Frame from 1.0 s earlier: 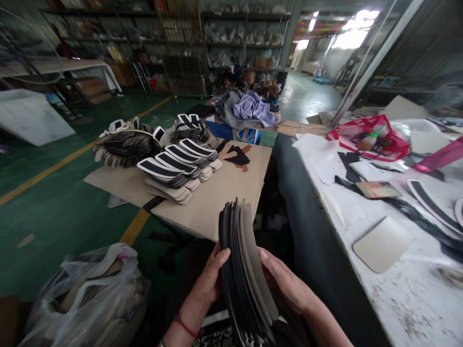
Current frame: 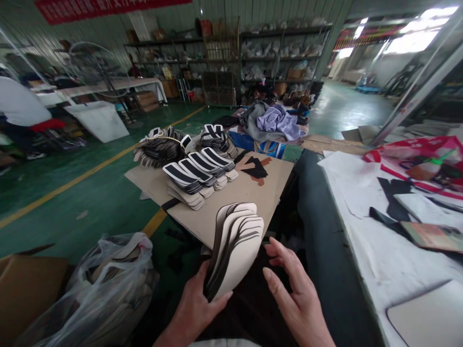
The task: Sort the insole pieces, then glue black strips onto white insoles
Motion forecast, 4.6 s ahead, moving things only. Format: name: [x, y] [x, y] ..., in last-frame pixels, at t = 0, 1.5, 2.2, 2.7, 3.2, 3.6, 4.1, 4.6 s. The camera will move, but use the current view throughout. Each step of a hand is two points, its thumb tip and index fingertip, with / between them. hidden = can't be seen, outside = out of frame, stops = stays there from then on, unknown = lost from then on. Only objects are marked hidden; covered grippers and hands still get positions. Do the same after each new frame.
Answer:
thick stack of black-striped white insoles: [233, 253] [206, 289] [214, 275] [215, 277] [217, 272] [220, 274] [226, 280] [222, 277]
left hand: [228, 290]/[215, 263] [170, 304]/[183, 274] [174, 291]/[189, 262] [174, 289]/[190, 260] [177, 287]/[193, 258] [182, 282]/[195, 258] [191, 279]/[202, 261] [187, 279]/[199, 257]
right hand: [265, 272]/[270, 241] [257, 309]/[247, 297] [267, 293]/[262, 278] [265, 282]/[258, 265] [263, 280]/[263, 263] [266, 283]/[265, 271] [278, 281]/[272, 287] [273, 287]/[264, 262]

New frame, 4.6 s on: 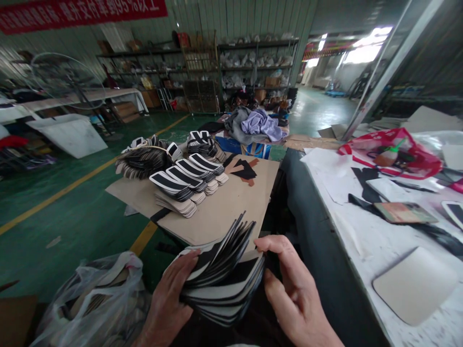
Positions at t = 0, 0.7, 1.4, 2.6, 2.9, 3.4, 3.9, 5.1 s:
thick stack of black-striped white insoles: [221, 275] [217, 275] [216, 278] [213, 277] [214, 277] [216, 280] [214, 252] [228, 217]
left hand: [184, 287]/[195, 260] [177, 290]/[193, 262] [174, 293]/[192, 263] [172, 295]/[191, 264] [173, 296]/[193, 265] [178, 290]/[193, 265] [200, 288]/[195, 262] [220, 212]/[223, 215]
right hand: [269, 272]/[258, 249] [266, 270]/[243, 259] [264, 268]/[244, 261] [270, 255]/[247, 233] [272, 258]/[248, 245] [270, 253]/[255, 250] [247, 231]/[242, 211] [228, 220]/[227, 213]

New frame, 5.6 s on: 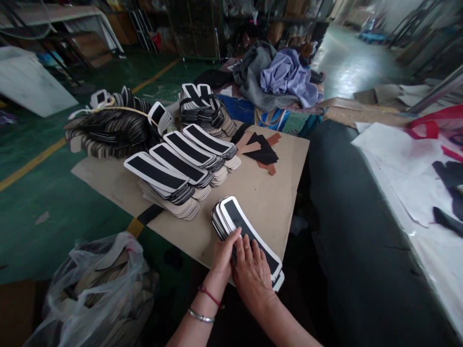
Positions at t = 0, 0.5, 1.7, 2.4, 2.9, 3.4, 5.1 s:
thick stack of black-striped white insoles: [247, 241] [258, 310] [224, 320] [150, 150] [155, 164] [152, 167] hidden
left hand: [241, 230]/[239, 230] [245, 274]/[247, 257] [224, 331]/[222, 281] [126, 166]/[123, 169] [133, 169]/[132, 177] unknown
right hand: [241, 263]/[238, 240] [250, 253]/[254, 234] outside/[226, 308] [143, 147]/[153, 153] [144, 160]/[157, 165] [146, 164]/[157, 166] [300, 211]/[307, 220]

